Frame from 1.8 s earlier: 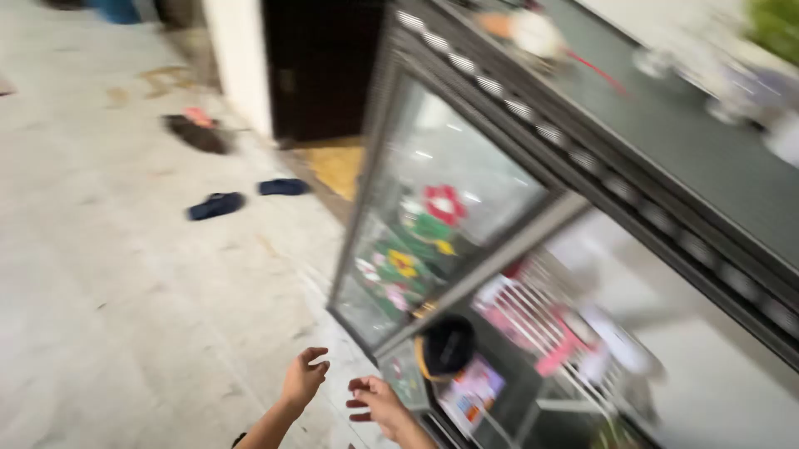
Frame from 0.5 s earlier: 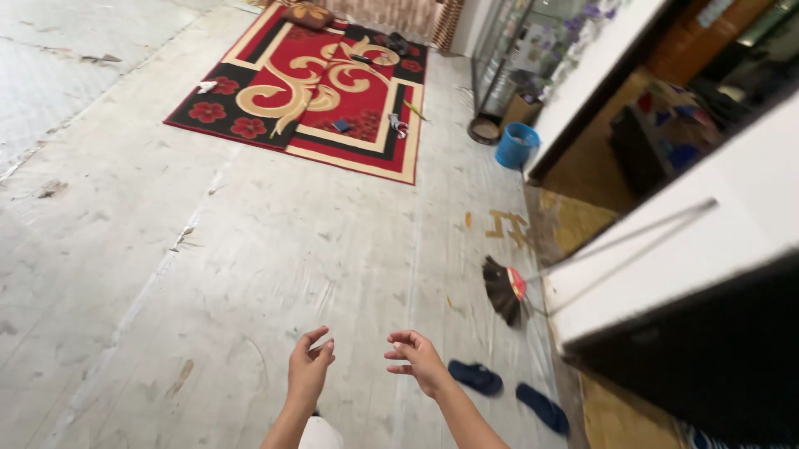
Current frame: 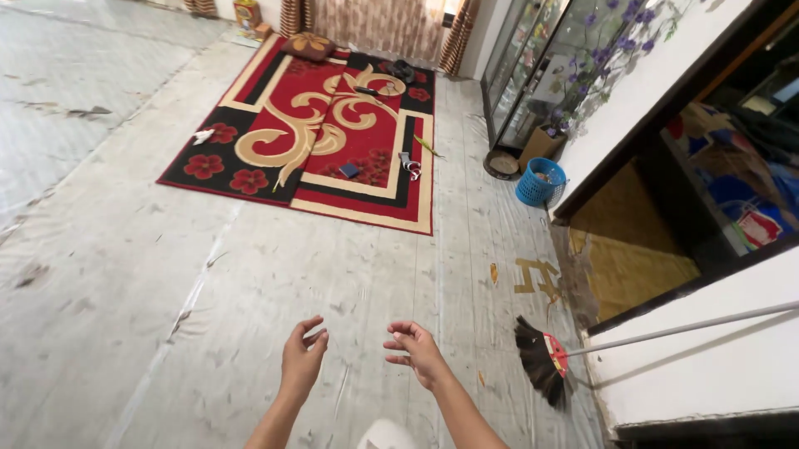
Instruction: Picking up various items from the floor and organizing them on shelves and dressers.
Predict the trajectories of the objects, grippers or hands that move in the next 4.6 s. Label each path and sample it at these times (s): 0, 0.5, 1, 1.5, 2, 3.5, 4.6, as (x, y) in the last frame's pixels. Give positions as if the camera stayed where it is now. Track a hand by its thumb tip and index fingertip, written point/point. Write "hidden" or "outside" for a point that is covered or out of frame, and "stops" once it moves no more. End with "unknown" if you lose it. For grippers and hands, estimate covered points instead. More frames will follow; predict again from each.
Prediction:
dark blue wallet: (350, 170) (350, 170) (350, 170) (350, 170) (350, 170) (344, 175) (388, 115)
left hand: (325, 334)/(322, 320) (334, 187)/(332, 182) (321, 125)/(318, 122) (338, 80)/(336, 78) (343, 84)/(341, 84) (341, 177)/(340, 179) (390, 114)/(396, 116)
right hand: (396, 333)/(391, 327) (387, 199)/(385, 199) (369, 134)/(367, 136) (366, 91)/(365, 95) (362, 95)/(360, 97) (347, 176)/(350, 177) (387, 119)/(395, 129)

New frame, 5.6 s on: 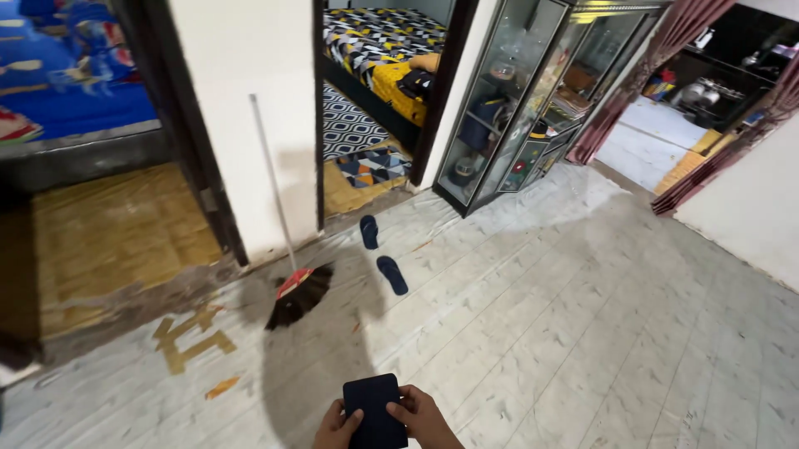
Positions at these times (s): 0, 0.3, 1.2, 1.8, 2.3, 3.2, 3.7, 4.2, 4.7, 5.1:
dark blue wallet: (373, 409) (370, 299) (394, 158) (387, 104) (385, 86) (356, 45) (341, 27) (327, 1) outside outside
left hand: (362, 406)/(359, 399) (360, 298)/(359, 298) (384, 158)/(383, 165) (375, 98)/(376, 108) (373, 85)/(368, 93) (348, 45)/(346, 50) (333, 25)/(332, 31) (323, 6)/(323, 10) outside outside
right hand: (388, 401)/(389, 396) (382, 290)/(385, 290) (403, 145)/(400, 151) (395, 92)/(393, 100) (392, 72)/(387, 78) (357, 34)/(355, 36) (342, 19)/(341, 21) outside outside outside

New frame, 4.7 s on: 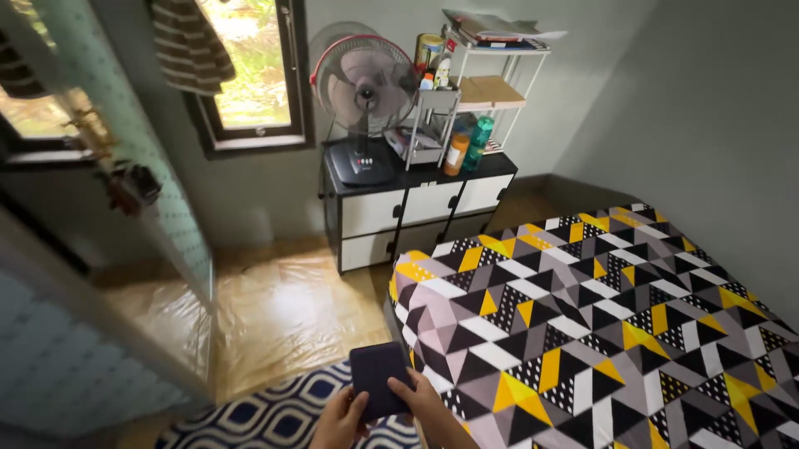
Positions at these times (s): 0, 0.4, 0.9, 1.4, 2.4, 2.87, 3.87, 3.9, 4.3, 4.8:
dark blue wallet: (380, 379) (383, 281) (409, 205) (427, 185) (427, 200) (429, 196) (433, 189) stops
left hand: (365, 394)/(371, 396) (374, 283)/(376, 288) (403, 199)/(404, 202) (423, 181)/(423, 181) (425, 195)/(419, 193) (425, 190)/(418, 186) (413, 164)/(416, 166) (413, 164)/(415, 166) (418, 168)/(420, 171) (457, 186)/(458, 193)
right hand: (390, 380)/(386, 378) (400, 278)/(397, 285) (424, 195)/(422, 201) (441, 177)/(440, 180) (437, 195)/(436, 197) (439, 191)/(441, 192) (436, 185)/(436, 187) (436, 184)/(436, 187) (441, 183)/(440, 185) (470, 200)/(470, 202)

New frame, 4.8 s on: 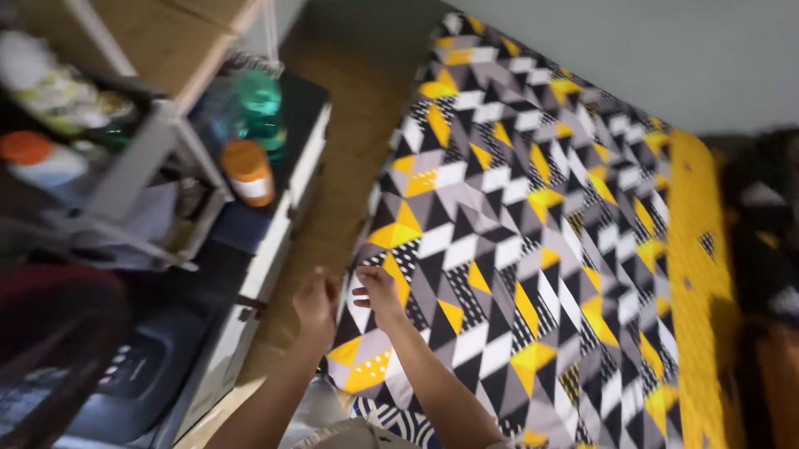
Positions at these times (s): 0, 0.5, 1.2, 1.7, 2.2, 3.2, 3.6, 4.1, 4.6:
left hand: (319, 270)/(329, 276) (560, 446)/(562, 448) outside outside outside outside outside outside outside
right hand: (361, 275)/(359, 270) outside outside outside outside outside outside outside outside

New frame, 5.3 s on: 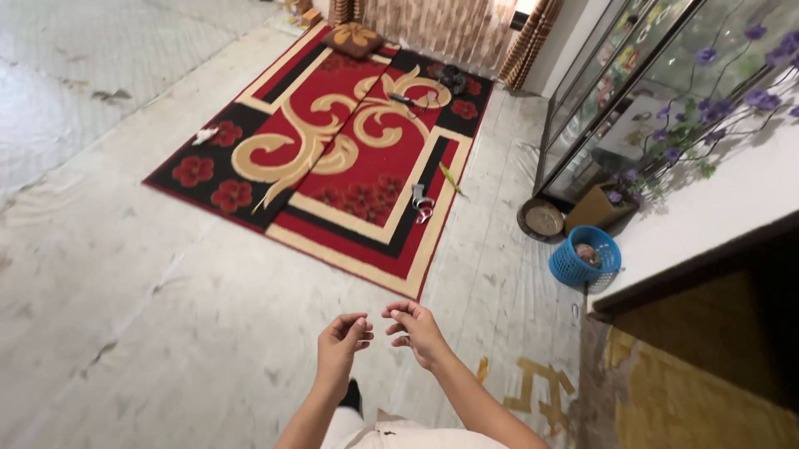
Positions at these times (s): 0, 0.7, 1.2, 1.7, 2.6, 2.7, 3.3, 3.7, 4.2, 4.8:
gray and pink handheld fan with lanyard: (418, 193) (418, 193) (418, 193) (418, 193) (412, 196) (412, 196) (415, 176) (439, 107) (470, 62) (470, 73)
left hand: (360, 320)/(366, 316) (394, 133)/(397, 136) (413, 89)/(415, 93) (428, 108)/(430, 110) (408, 173)/(408, 175) (406, 176)/(406, 177) (408, 150)/(408, 152) (429, 106)/(428, 111) (455, 55)/(465, 69) (477, 58)/(478, 62)
right hand: (394, 312)/(390, 309) (421, 143)/(418, 142) (434, 108)/(432, 110) (432, 123)/(431, 126) (406, 198)/(421, 199) (405, 198)/(420, 198) (408, 176)/(418, 182) (430, 107)/(439, 106) (457, 54)/(472, 52) (463, 79)/(475, 85)

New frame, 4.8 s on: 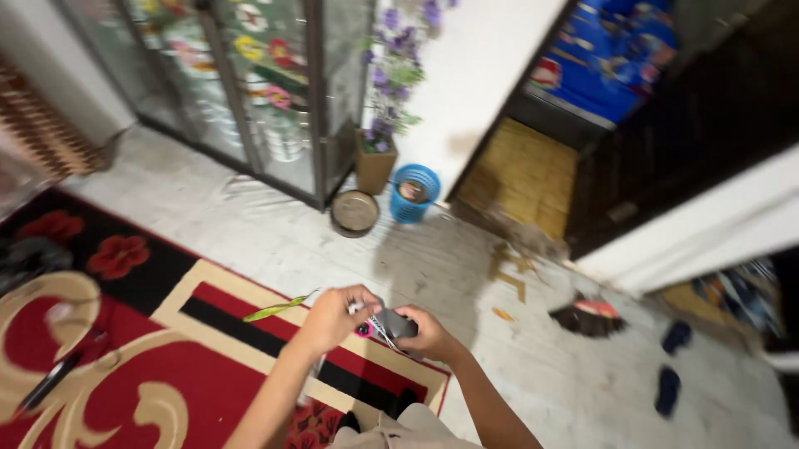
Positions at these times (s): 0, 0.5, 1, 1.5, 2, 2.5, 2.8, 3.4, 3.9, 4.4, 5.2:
gray and pink handheld fan with lanyard: (387, 324) (539, 353) (706, 445) outside outside outside outside outside outside outside outside
left hand: (377, 310)/(375, 307) (505, 323)/(499, 337) (656, 431)/(646, 426) outside outside outside outside outside outside outside outside
right hand: (398, 339)/(393, 315) (547, 372)/(539, 350) outside outside outside outside outside outside outside outside outside

